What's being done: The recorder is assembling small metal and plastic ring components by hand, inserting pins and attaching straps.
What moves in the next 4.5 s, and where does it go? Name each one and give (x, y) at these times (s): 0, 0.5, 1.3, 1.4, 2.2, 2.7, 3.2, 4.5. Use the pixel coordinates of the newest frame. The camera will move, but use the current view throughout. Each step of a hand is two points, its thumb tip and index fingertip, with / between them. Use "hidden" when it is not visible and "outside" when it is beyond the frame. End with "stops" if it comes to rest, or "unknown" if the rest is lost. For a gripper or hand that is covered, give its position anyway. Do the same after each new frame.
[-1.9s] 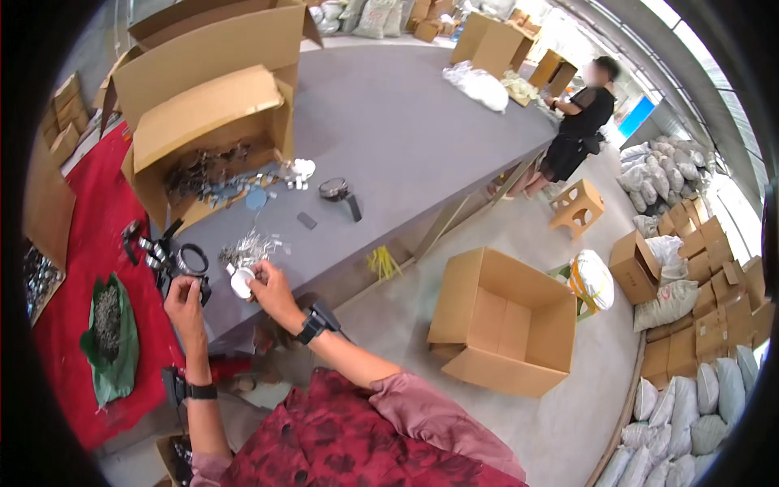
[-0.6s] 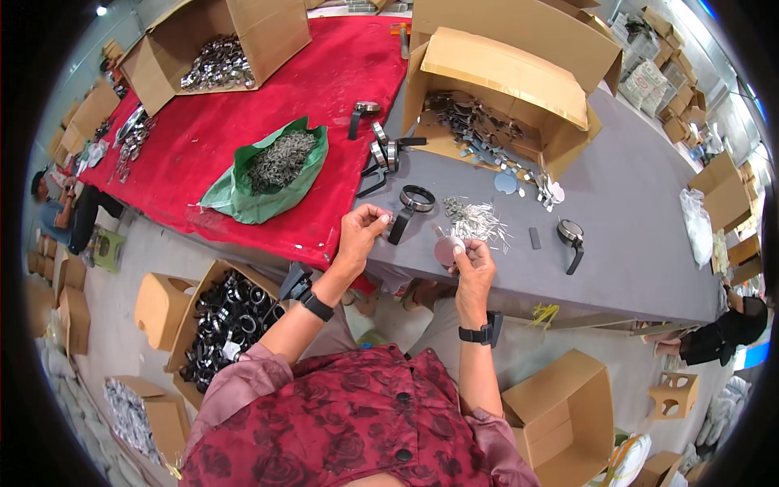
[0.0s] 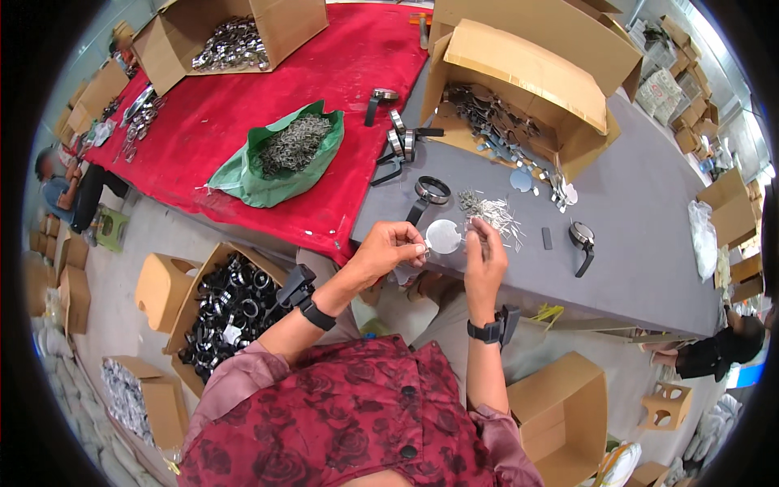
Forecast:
round metal lid with tab: (443, 236) (437, 242) (444, 223) (458, 208) (437, 192) (435, 194) (433, 192) (429, 188)
left hand: (423, 247)/(423, 247) (406, 227)/(405, 229) (409, 227)/(410, 225) (410, 218)/(410, 215) (414, 204)/(414, 204) stops
right hand: (466, 234)/(472, 221) (448, 245)/(445, 234) (456, 228)/(456, 219) (458, 221)/(460, 215) (449, 197)/(448, 189) (446, 202)/(441, 192) (449, 207)/(441, 193) (436, 211)/(438, 188)

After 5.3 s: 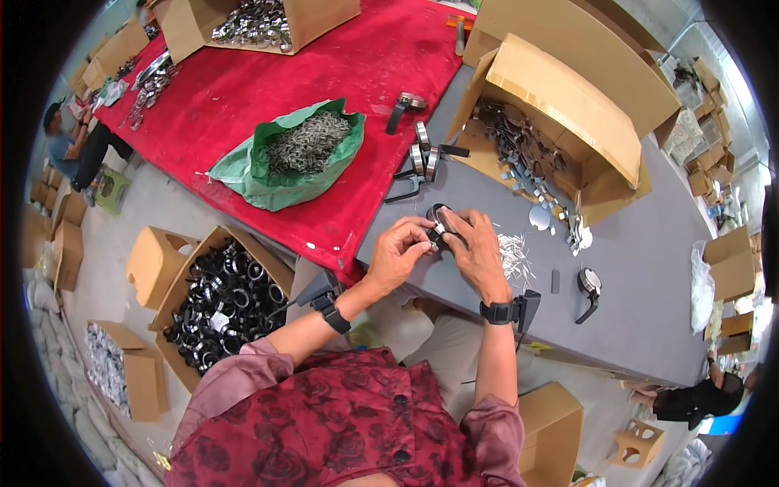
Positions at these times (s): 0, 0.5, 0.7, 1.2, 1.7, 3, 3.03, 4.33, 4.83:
round metal lid with tab: (443, 217) (451, 222) (455, 223) (464, 235) (453, 227) (444, 223) (445, 223) (441, 219) (440, 217)
left hand: (428, 243)/(427, 244) (432, 245)/(432, 245) (434, 250)/(434, 248) (434, 271)/(433, 269) (428, 266)/(428, 264) (423, 239)/(422, 233) (423, 238)/(424, 232) (419, 234)/(424, 232) (413, 234)/(422, 230)
right hand: (450, 237)/(446, 212) (459, 231)/(458, 218) (469, 231)/(468, 225) (484, 246)/(485, 243) (472, 246)/(475, 240) (448, 238)/(449, 231) (448, 238)/(450, 231) (438, 236)/(438, 230) (435, 236)/(440, 223)

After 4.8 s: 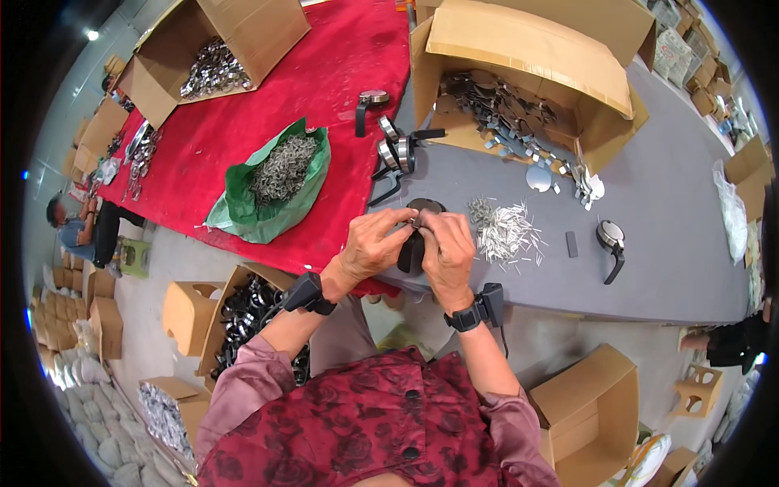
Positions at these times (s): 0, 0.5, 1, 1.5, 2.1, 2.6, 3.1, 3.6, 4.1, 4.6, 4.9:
black and steel ring with handle: (417, 228) (418, 224) (416, 224) (413, 224) (408, 222) (408, 224) (409, 224) (408, 228) (398, 333) (396, 345) (397, 354)
round metal lid with tab: (425, 207) (425, 207) (420, 207) (416, 206) (413, 204) (414, 207) (414, 208) (412, 218) (395, 316) (397, 331) (397, 341)
small metal pin: hidden hidden hidden hidden hidden hidden hidden hidden (379, 326) (383, 343) (385, 353)
left hand: (403, 232)/(409, 226) (402, 228)/(407, 226) (403, 224)/(406, 220) (396, 221)/(402, 218) (392, 217)/(398, 217) (391, 222)/(396, 219) (392, 223)/(395, 218) (388, 224)/(390, 219) (370, 320)/(373, 316) (373, 344)/(374, 340) (380, 355)/(378, 349)
right hand: (426, 227)/(425, 213) (424, 229)/(425, 206) (432, 234)/(435, 208) (428, 234)/(429, 211) (425, 233)/(422, 210) (427, 228)/(427, 207) (427, 228)/(426, 208) (425, 233)/(426, 216) (421, 320)/(411, 306) (420, 335)/(407, 315) (419, 345)/(407, 325)

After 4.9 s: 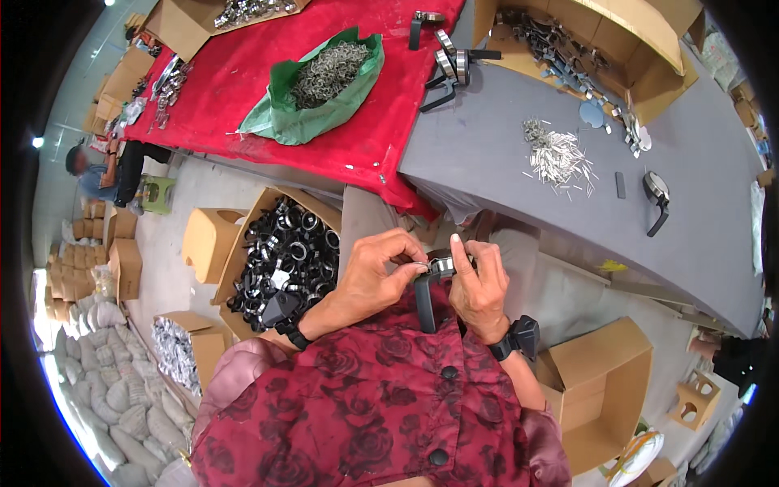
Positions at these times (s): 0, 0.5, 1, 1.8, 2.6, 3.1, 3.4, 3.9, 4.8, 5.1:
black and steel ring with handle: (438, 268) (438, 272) (440, 277) (469, 312) (448, 262) (432, 274) (468, 290) (460, 289) (458, 297) (457, 298)
round metal lid with tab: (439, 254) (440, 257) hidden hidden hidden hidden (460, 262) (454, 262) (456, 275) (457, 277)
small metal pin: (426, 265) (426, 270) (423, 276) (446, 309) (444, 293) (443, 282) (443, 276) (437, 274) (435, 293) (435, 295)
left hand: (420, 267)/(419, 260) (421, 271)/(419, 265) (421, 278)/(420, 272) (438, 310)/(437, 306) (418, 257)/(417, 252) (402, 262)/(401, 261) (427, 280)/(433, 277) (420, 278)/(428, 275) (426, 290)/(422, 295) (428, 293)/(425, 295)
right hand: (461, 264)/(454, 235) (459, 268)/(454, 240) (460, 273)/(454, 248) (488, 304)/(497, 272) (472, 269)/(471, 243) (461, 284)/(460, 261) (488, 296)/(491, 264) (481, 292)/(485, 262) (475, 296)/(479, 267) (472, 296)/(477, 268)

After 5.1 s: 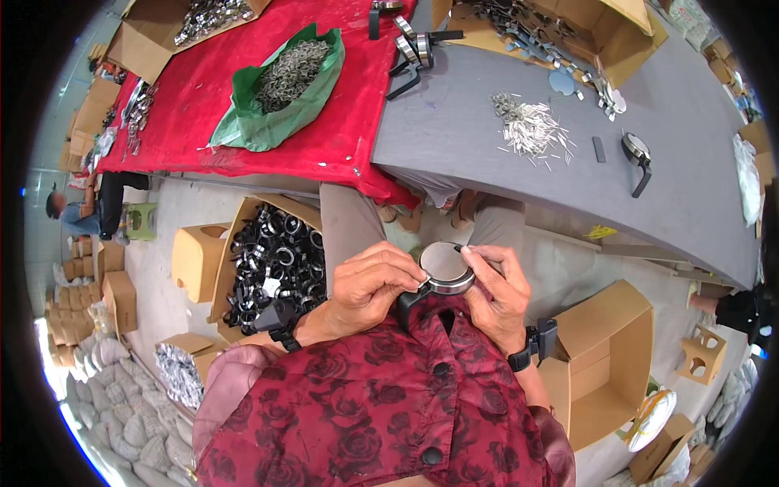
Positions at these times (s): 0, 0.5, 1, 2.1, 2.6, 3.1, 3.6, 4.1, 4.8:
black and steel ring with handle: (447, 282) (444, 282) (444, 276) (445, 173) (453, 138) (450, 137) (451, 137) (455, 146) (449, 144)
round metal lid with tab: (444, 261) (441, 263) (443, 257) (446, 158) (455, 129) (452, 130) (453, 131) (455, 140) (445, 137)
small metal pin: (424, 282) (423, 281) (424, 275) hidden (441, 145) (437, 148) (439, 150) (444, 162) (437, 159)
left hand: (417, 280)/(414, 284) (409, 280)/(411, 284) (407, 276)/(414, 280) (413, 178)/(415, 179) (429, 150)/(433, 147) (425, 153)/(428, 148) (426, 153)/(430, 149) (430, 162)/(435, 161) (424, 163)/(428, 159)
right hand: (462, 279)/(463, 249) (463, 280)/(464, 250) (482, 267)/(470, 235) (555, 149)/(557, 145) (466, 148)/(462, 139) (454, 153)/(456, 131) (454, 150)/(454, 128) (456, 171)/(458, 150) (449, 171)/(454, 154)

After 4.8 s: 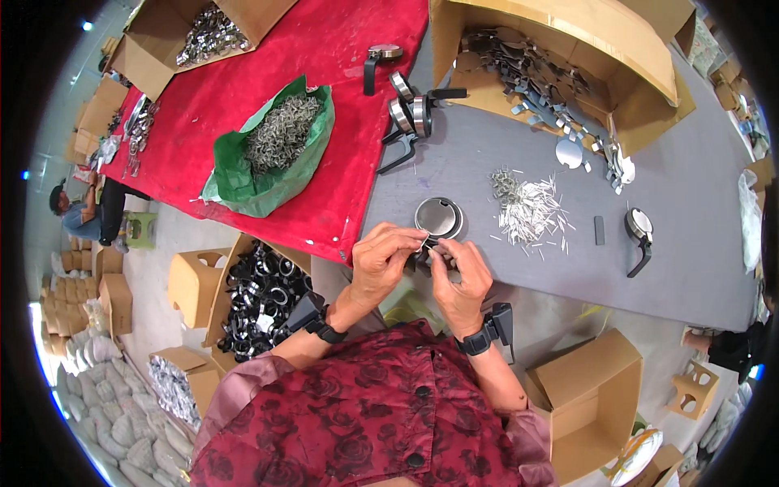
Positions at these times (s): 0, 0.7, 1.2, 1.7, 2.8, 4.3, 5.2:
black and steel ring with handle: (438, 226) (437, 227) (438, 226) (406, 323) (369, 368) (334, 360) (331, 358)
left hand: (412, 244)/(416, 242) (409, 242)/(415, 241) (411, 239)/(417, 240) (404, 312)/(404, 307) (364, 358)/(366, 356) (324, 357)/(324, 354) (320, 357)/(316, 353)
right hand: (436, 255)/(442, 241) (433, 250)/(436, 238) (433, 250)/(436, 243) (423, 314)/(426, 313) (381, 358)/(384, 355) (345, 356)/(343, 351) (343, 355)/(343, 350)

